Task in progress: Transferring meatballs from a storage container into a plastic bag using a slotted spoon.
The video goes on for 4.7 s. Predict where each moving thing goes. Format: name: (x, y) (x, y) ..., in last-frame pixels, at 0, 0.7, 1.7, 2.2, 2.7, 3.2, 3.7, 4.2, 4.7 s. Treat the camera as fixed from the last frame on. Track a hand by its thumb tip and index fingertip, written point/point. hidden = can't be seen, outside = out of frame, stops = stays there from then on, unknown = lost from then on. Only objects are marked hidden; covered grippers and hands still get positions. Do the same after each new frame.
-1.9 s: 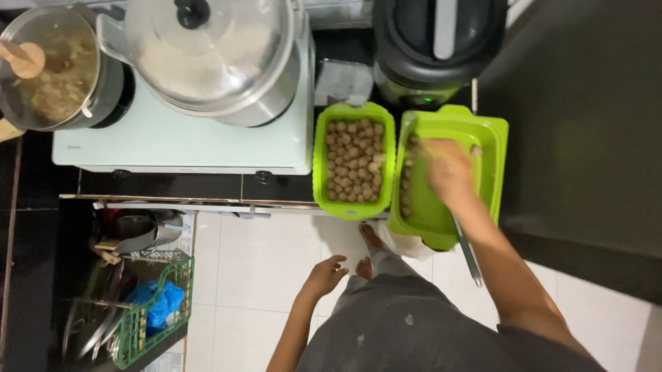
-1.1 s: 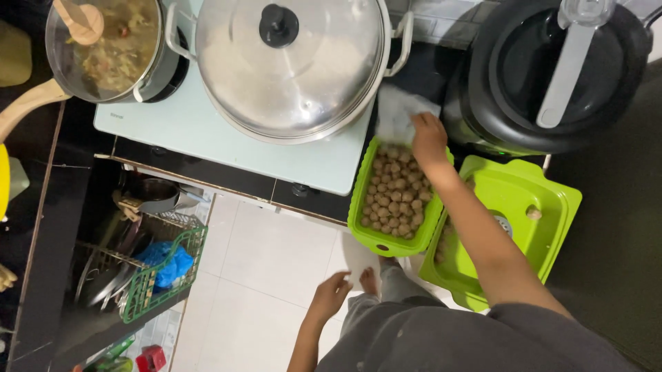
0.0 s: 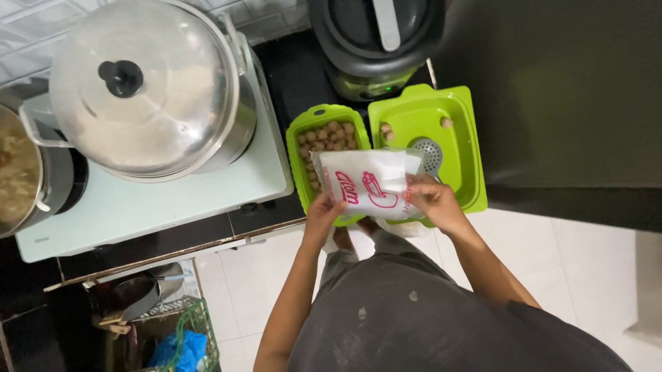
clear plastic packet with red print: (364, 184) (341, 173) (343, 166) (286, 29) (301, 68) (300, 80) stops
plain translucent plastic bag: hidden (458, 170) (417, 170) (475, 190) (456, 211) (427, 228) (365, 225) (387, 235) (389, 225)
left hand: (350, 202)/(344, 192) (331, 193)/(329, 190) (322, 166)/(315, 135) (293, 62)/(296, 42) (347, 96)/(327, 83) (405, 219)/(410, 215) (340, 209)/(327, 199) (383, 254)/(373, 242) (350, 237)/(343, 237)
right hand: (405, 198)/(403, 191) (488, 179)/(491, 175) (448, 165)/(448, 165) (516, 197)/(512, 198) (482, 204)/(478, 199) (492, 188)/(478, 180) (405, 231)/(399, 227) (376, 250)/(381, 226) (423, 216)/(433, 216)

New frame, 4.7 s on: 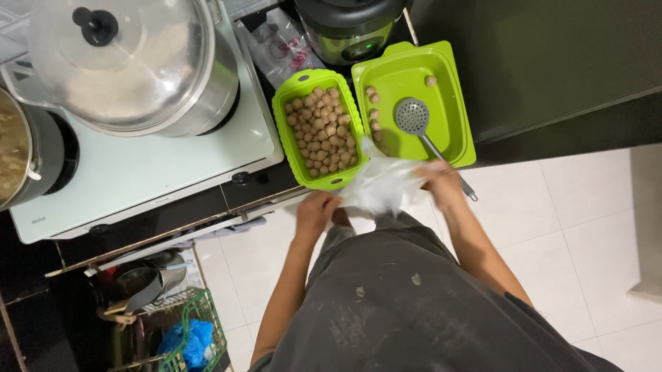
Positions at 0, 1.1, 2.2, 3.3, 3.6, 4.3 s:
grey slotted spoon: (428, 143) (428, 143) (427, 143) (419, 124) (429, 159) (428, 140)
plain translucent plastic bag: (381, 184) (383, 184) (338, 208) (346, 219) (348, 216) (344, 154)
left hand: (343, 197)/(336, 200) (380, 174)/(385, 167) (311, 193)/(317, 192) (318, 211)/(322, 208) (322, 208)/(325, 205) (312, 146)/(318, 144)
right hand: (414, 173)/(424, 172) (386, 195)/(379, 191) (429, 152)/(435, 150) (433, 134)/(432, 132) (439, 164)/(437, 159) (433, 151)/(433, 146)

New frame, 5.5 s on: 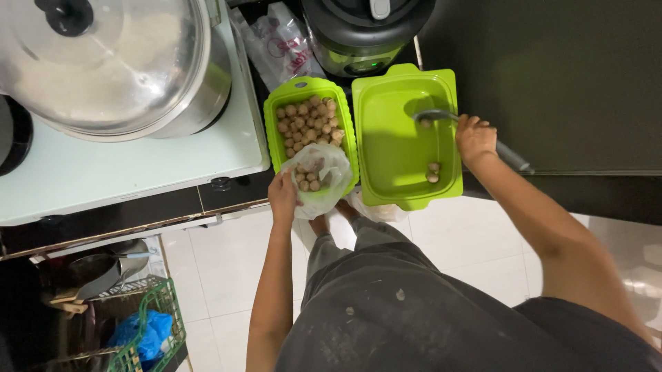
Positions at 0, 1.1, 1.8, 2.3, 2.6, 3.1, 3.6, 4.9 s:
grey slotted spoon: (460, 121) (415, 183) (384, 185) (373, 173) (374, 176) (343, 136) (344, 154) (334, 180)
plain translucent plastic bag: (318, 180) (317, 181) (317, 181) (317, 187) (305, 207) (284, 238) (293, 236) (299, 186)
left hand: (285, 172)/(290, 170) (284, 172)/(288, 171) (290, 168)/(294, 168) (282, 178)/(287, 177) (276, 193)/(284, 190) (253, 231)/(260, 227) (264, 227)/(271, 223) (269, 187)/(271, 183)
right hand: (469, 132)/(468, 119) (424, 188)/(420, 185) (394, 199)/(391, 187) (384, 188)/(375, 165) (367, 167)/(364, 161) (353, 148)/(348, 130) (336, 152)/(339, 152) (332, 184)/(331, 172)

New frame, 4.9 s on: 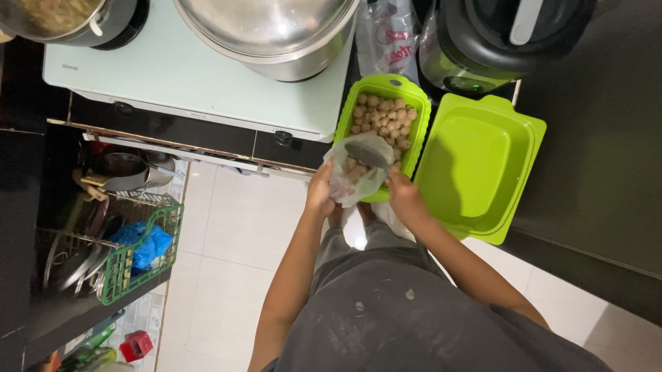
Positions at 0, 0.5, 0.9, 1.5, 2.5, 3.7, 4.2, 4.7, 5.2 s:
grey slotted spoon: (391, 178) (395, 194) (398, 197) (416, 171) (400, 140) (391, 160) (400, 168) (405, 156) (424, 168)
plain translucent plastic bag: (357, 169) (367, 158) (364, 155) (365, 164) (348, 176) (312, 194) (311, 195) (313, 195) (342, 186)
left hand: (331, 159)/(331, 156) (353, 164)/(353, 166) (355, 171)/(354, 176) (356, 178)/(339, 158) (315, 173)/(322, 181) (279, 188)/(288, 190) (282, 177)/(292, 182) (284, 177)/(298, 182) (327, 167)/(337, 165)
right hand: (387, 181)/(391, 170) (393, 197)/(392, 181) (392, 200)/(392, 186) (408, 168)/(408, 168) (398, 141)/(399, 138) (406, 171)/(394, 156) (396, 167)/(394, 165) (399, 156)/(401, 152) (412, 155)/(413, 151)

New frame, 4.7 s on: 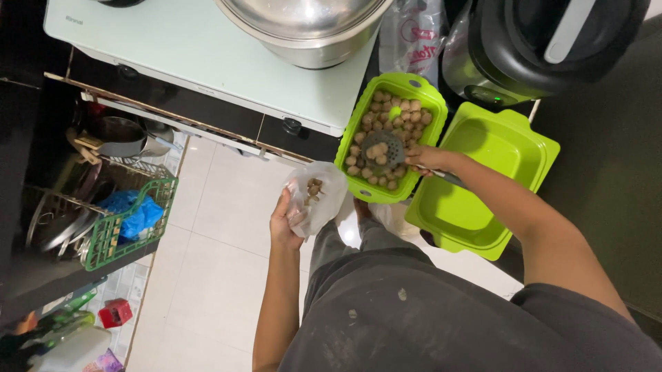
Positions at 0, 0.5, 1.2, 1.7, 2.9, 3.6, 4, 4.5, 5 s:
grey slotted spoon: (411, 162) (429, 178) (390, 184) (437, 121) (429, 157) (413, 190) (404, 181) (394, 167) (432, 130)
plain translucent plastic bag: (316, 196) (345, 188) (368, 174) (368, 182) (366, 178) (365, 171) (356, 177) (356, 174) (363, 178)
left hand: (288, 174)/(302, 181) (332, 167)/(343, 165) (340, 161)/(340, 152) (344, 178)/(347, 170) (337, 172)/(341, 163) (335, 156)/(339, 152) (326, 162)/(330, 159) (328, 165)/(333, 161) (336, 177)/(340, 170)
right hand: (404, 162)/(406, 158) (418, 164)/(420, 159) (390, 193)/(394, 177) (438, 136)/(442, 111) (418, 144)/(418, 144) (410, 180)/(410, 172) (399, 181)/(403, 168) (374, 167)/(400, 150) (433, 141)/(439, 126)

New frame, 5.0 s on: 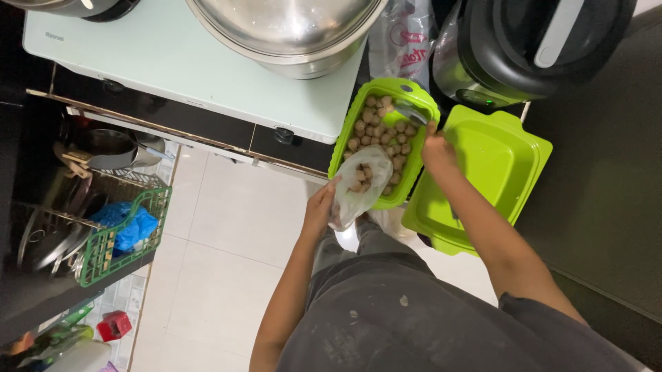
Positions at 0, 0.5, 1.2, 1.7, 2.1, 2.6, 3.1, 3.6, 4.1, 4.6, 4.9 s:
grey slotted spoon: (427, 132) (417, 157) (419, 182) (422, 153) (412, 125) (410, 154) (410, 162) (395, 193) (421, 170) (406, 116) (402, 120)
left hand: (332, 185)/(336, 177) (330, 180)/(334, 172) (332, 167)/(333, 160) (323, 173)/(325, 166) (322, 177)/(324, 169) (324, 175)/(326, 168) (323, 173)/(326, 166) (326, 167)/(327, 160) (329, 178)/(335, 173) (349, 199)/(354, 193) (340, 193)/(347, 189)
right hand: (429, 144)/(433, 128) (406, 144)/(406, 154) (413, 167)/(413, 164) (424, 152)/(415, 155) (413, 141)/(416, 124) (398, 139)/(397, 142) (402, 149)/(399, 152) (393, 188)/(391, 186) (424, 188)/(424, 166) (410, 135)/(413, 108) (403, 134)/(403, 118)

